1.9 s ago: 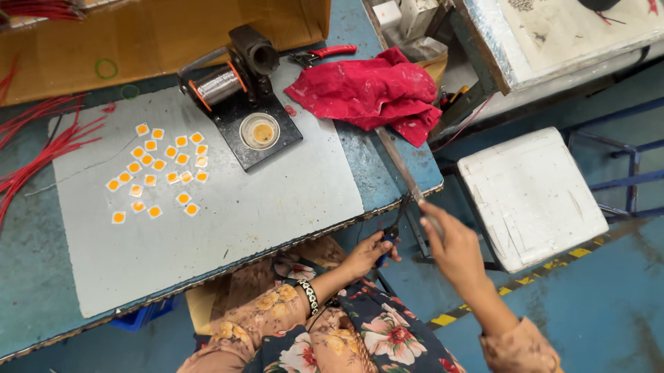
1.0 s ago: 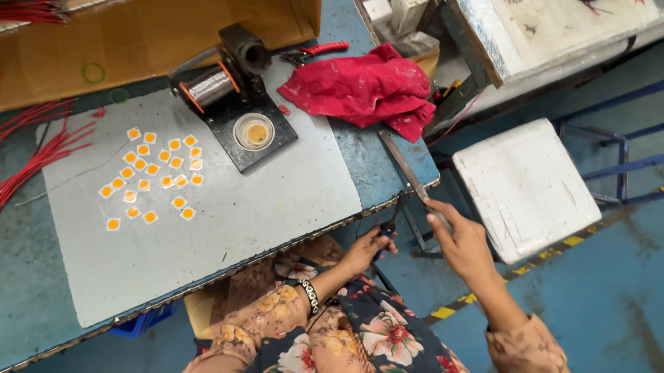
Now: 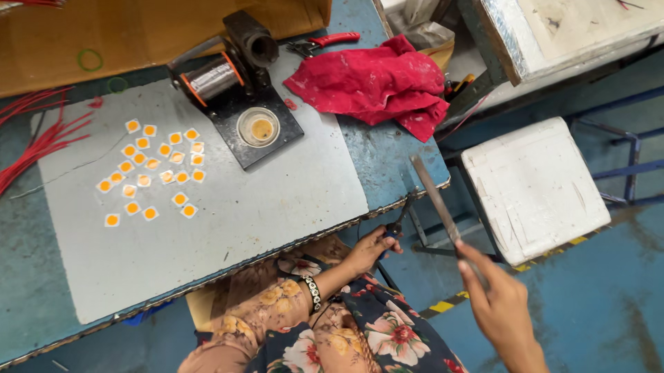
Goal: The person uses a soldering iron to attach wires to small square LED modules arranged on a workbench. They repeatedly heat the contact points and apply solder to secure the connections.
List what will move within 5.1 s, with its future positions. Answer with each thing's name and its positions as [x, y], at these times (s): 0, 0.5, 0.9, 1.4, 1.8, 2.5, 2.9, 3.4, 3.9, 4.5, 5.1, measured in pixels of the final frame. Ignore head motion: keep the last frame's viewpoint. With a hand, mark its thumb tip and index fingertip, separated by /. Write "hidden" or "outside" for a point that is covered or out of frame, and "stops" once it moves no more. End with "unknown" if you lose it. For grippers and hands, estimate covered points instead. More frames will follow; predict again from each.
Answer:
metal file with white handle: [448, 222] [422, 198] [443, 237] [422, 182] [448, 234] [444, 226] [423, 194] [450, 232] [444, 237] [460, 217] [410, 201]
blue soldering iron: [392, 232] [390, 231] [389, 230] [388, 230] [393, 233] [392, 233] [391, 230] [384, 238] [381, 235] [395, 238] [333, 234]
left hand: [392, 238]/[398, 236] [390, 238]/[397, 236] [391, 240]/[397, 236] [391, 240]/[395, 236] [393, 240]/[399, 236] [393, 240]/[398, 237] [392, 239]/[398, 235] [383, 248]/[393, 242] [382, 244]/[390, 237] [393, 247]/[399, 241] [332, 251]/[348, 240]
right hand: [460, 265]/[461, 244] [433, 231]/[433, 210] [451, 278]/[453, 252] [424, 202]/[424, 182] [460, 281]/[462, 251] [461, 270]/[458, 243] [441, 227]/[437, 204] [481, 249]/[453, 235] [474, 253]/[448, 236] [486, 233]/[463, 214] [431, 229]/[436, 199]

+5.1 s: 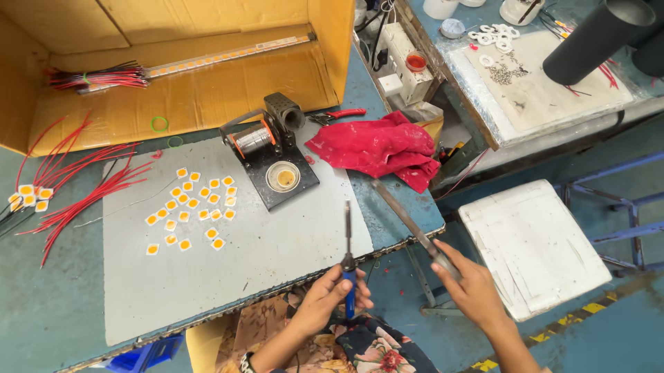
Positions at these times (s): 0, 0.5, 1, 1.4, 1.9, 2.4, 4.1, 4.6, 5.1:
metal file with white handle: [417, 232] [378, 172] [370, 180] [378, 173] stops
blue soldering iron: [349, 267] [328, 266] [333, 251] [369, 210] [396, 224] [442, 207] [546, 127] [512, 116] [609, 138]
left hand: [348, 281]/[362, 275] [327, 280]/[341, 274] [336, 264]/[347, 255] [374, 223]/[382, 213] [404, 237]/[411, 216] [371, 294]/[382, 265] [194, 265]/[162, 255] unknown
right hand: [436, 265]/[439, 239] [382, 193]/[388, 175] [381, 224]/[383, 212] [374, 275]/[362, 252] [433, 238]/[408, 222] [469, 216]/[453, 214] [571, 136]/[550, 136] [544, 112]/[526, 115] [634, 149]/[602, 149]

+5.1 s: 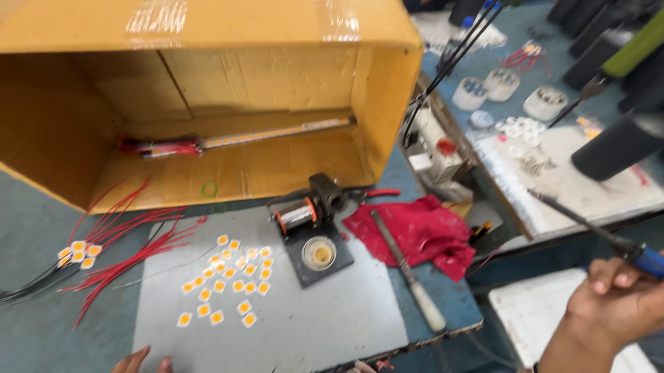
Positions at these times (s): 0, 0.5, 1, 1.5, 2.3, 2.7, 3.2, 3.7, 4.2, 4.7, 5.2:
blue soldering iron: [641, 256] [541, 246] [503, 252] [592, 246] [410, 288] [376, 289] [379, 294] [383, 281] [386, 281] [372, 288] [340, 301]
piece of solder wire: [169, 268] [169, 268] [169, 268] [169, 268] [169, 268] [169, 268] [169, 268] [169, 268] [169, 268] [169, 268] [154, 287]
left hand: [170, 345]/[147, 343] [183, 372]/[161, 369] outside/[222, 372] outside outside outside outside outside outside unknown
right hand: outside/[635, 266] [585, 266]/[553, 259] [542, 261]/[514, 253] [631, 276]/[593, 253] [426, 297]/[426, 278] [391, 302]/[395, 283] [389, 308]/[394, 289] [403, 290]/[399, 275] [405, 287]/[403, 278] [389, 296]/[391, 287] [349, 311]/[356, 293]

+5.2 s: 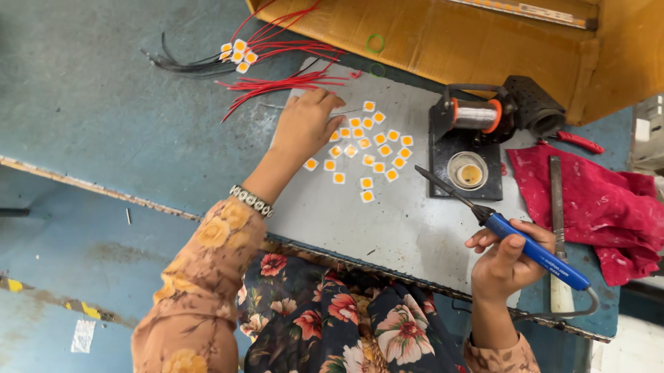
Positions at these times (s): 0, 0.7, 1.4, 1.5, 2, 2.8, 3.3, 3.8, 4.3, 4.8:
blue soldering iron: [498, 225] [570, 274] [527, 217] [540, 222] outside [460, 222] [441, 211] [417, 218] [414, 219] [444, 221]
piece of solder wire: [309, 110] [323, 111] [253, 211] [252, 212] [253, 216] [284, 214] [287, 213] [291, 214] [291, 212] [286, 214]
left hand: [340, 121]/[338, 108] [349, 110]/[344, 104] [301, 205]/[297, 199] [298, 202]/[295, 194] [297, 201]/[296, 195] [332, 206]/[331, 199] [338, 208]/[334, 203] [338, 207]/[334, 204] [339, 208]/[335, 204] [334, 208]/[330, 201]
right hand: [516, 242]/[515, 227] [598, 300]/[588, 284] [559, 229]/[541, 216] [576, 237]/[555, 222] outside [475, 228]/[479, 218] [449, 219]/[457, 204] [422, 227]/[429, 210] [414, 228]/[425, 213] [453, 233]/[461, 210]

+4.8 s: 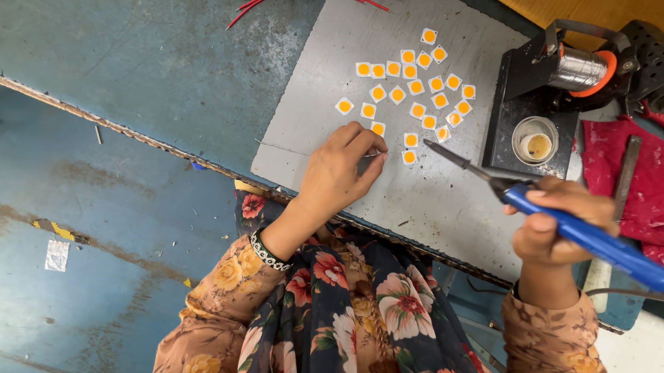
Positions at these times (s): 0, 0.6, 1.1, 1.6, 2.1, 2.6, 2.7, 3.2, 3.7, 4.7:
blue soldering iron: [525, 198] [500, 168] [491, 171] [492, 179] [500, 186] [490, 190] [490, 189] [545, 175] [526, 158] [507, 170]
piece of solder wire: [322, 155] [335, 140] [334, 139] [336, 140] [341, 150] [345, 150] [345, 150] [342, 137] [367, 122] [365, 124]
left hand: [383, 157]/[380, 149] [387, 140]/[385, 133] [390, 142]/[388, 136] [389, 140]/[388, 135] [395, 151]/[395, 143] [398, 153]/[397, 145] [398, 153]/[398, 145] [392, 135]/[394, 125] [414, 118]/[418, 113] [413, 123]/[418, 121]
right hand: [538, 216]/[548, 188] [512, 178]/[519, 163] [497, 182]/[506, 164] [488, 192]/[503, 173] [507, 202]/[515, 182] [495, 201]/[505, 185] [493, 202]/[503, 187] [560, 187]/[563, 171] [542, 156]/[542, 152] [514, 176]/[523, 163]

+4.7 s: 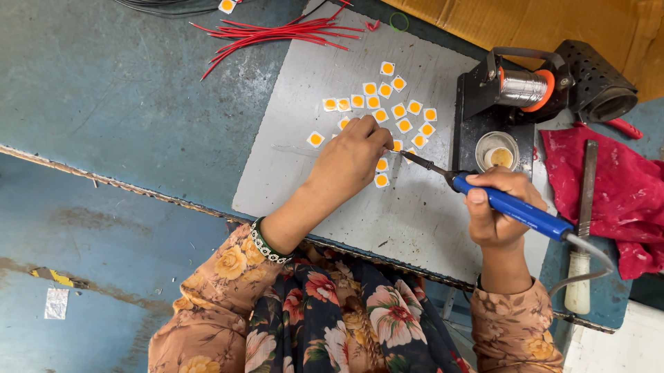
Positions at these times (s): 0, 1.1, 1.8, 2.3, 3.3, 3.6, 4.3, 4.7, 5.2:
blue soldering iron: [470, 185] [463, 166] [465, 147] [449, 150] [459, 167] [454, 173] [493, 178] stops
piece of solder wire: [338, 153] [329, 150] [324, 146] [320, 146] [324, 153] [326, 155] [356, 156] stops
left hand: [383, 148]/[387, 146] [374, 140]/[376, 136] [362, 129]/[365, 121] [361, 127]/[362, 117] [370, 143]/[369, 131] [372, 143]/[372, 132] [394, 144]/[402, 134] [391, 144]/[404, 133] [398, 144]/[403, 133]
right hand: [475, 191]/[484, 178] [470, 169]/[475, 160] [475, 145]/[477, 141] [454, 150]/[459, 144] [468, 170]/[472, 160] [461, 176]/[466, 166] [506, 180]/[506, 175] [494, 182]/[497, 173] [501, 183]/[504, 174]

